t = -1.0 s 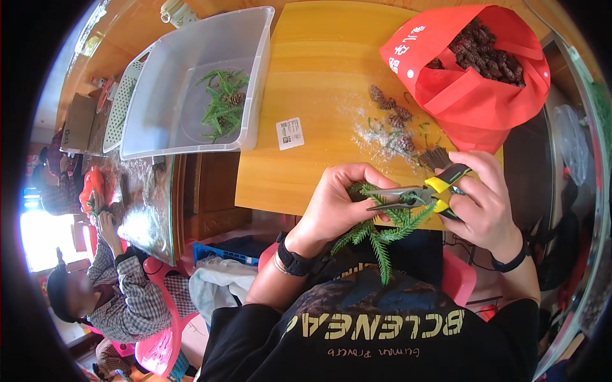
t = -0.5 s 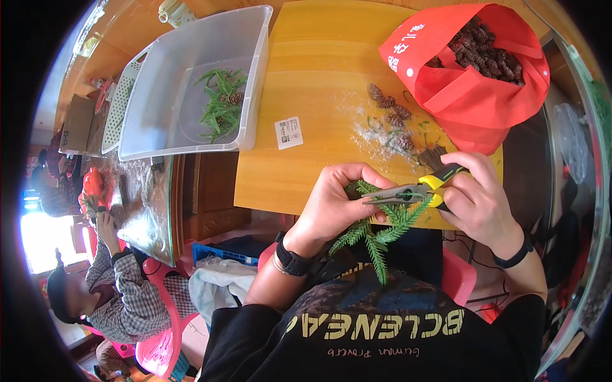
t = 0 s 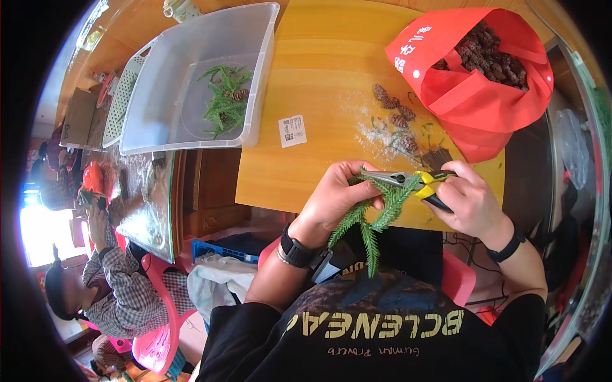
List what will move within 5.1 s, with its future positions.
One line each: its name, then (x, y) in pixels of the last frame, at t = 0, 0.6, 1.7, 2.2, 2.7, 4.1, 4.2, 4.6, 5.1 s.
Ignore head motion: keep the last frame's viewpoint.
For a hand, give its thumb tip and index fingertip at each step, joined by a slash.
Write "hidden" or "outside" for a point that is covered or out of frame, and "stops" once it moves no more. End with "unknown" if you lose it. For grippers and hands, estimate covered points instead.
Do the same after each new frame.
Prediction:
yellow and black needle-nose pliers: (417, 182) (420, 185) (446, 154) (439, 167) (424, 189) (413, 191) (413, 191) (407, 184) (446, 164)
green artificial pine sprig: (374, 210) (371, 204) (368, 203) (376, 205) (379, 209) (377, 214) (376, 215) (375, 211) (368, 195)
left hand: (384, 184)/(385, 181) (381, 180)/(383, 175) (373, 182)/(374, 174) (377, 185)/(378, 174) (378, 194)/(381, 177) (379, 200)/(382, 184) (378, 200)/(382, 183) (376, 189)/(376, 181) (367, 174)/(367, 165)
right hand: (432, 204)/(446, 197) (431, 214)/(440, 204) (447, 188)/(449, 185) (444, 200)/(458, 187) (434, 207)/(447, 197) (434, 214)/(436, 189) (433, 215)/(437, 190) (429, 209)/(436, 194) (455, 191)/(463, 187)

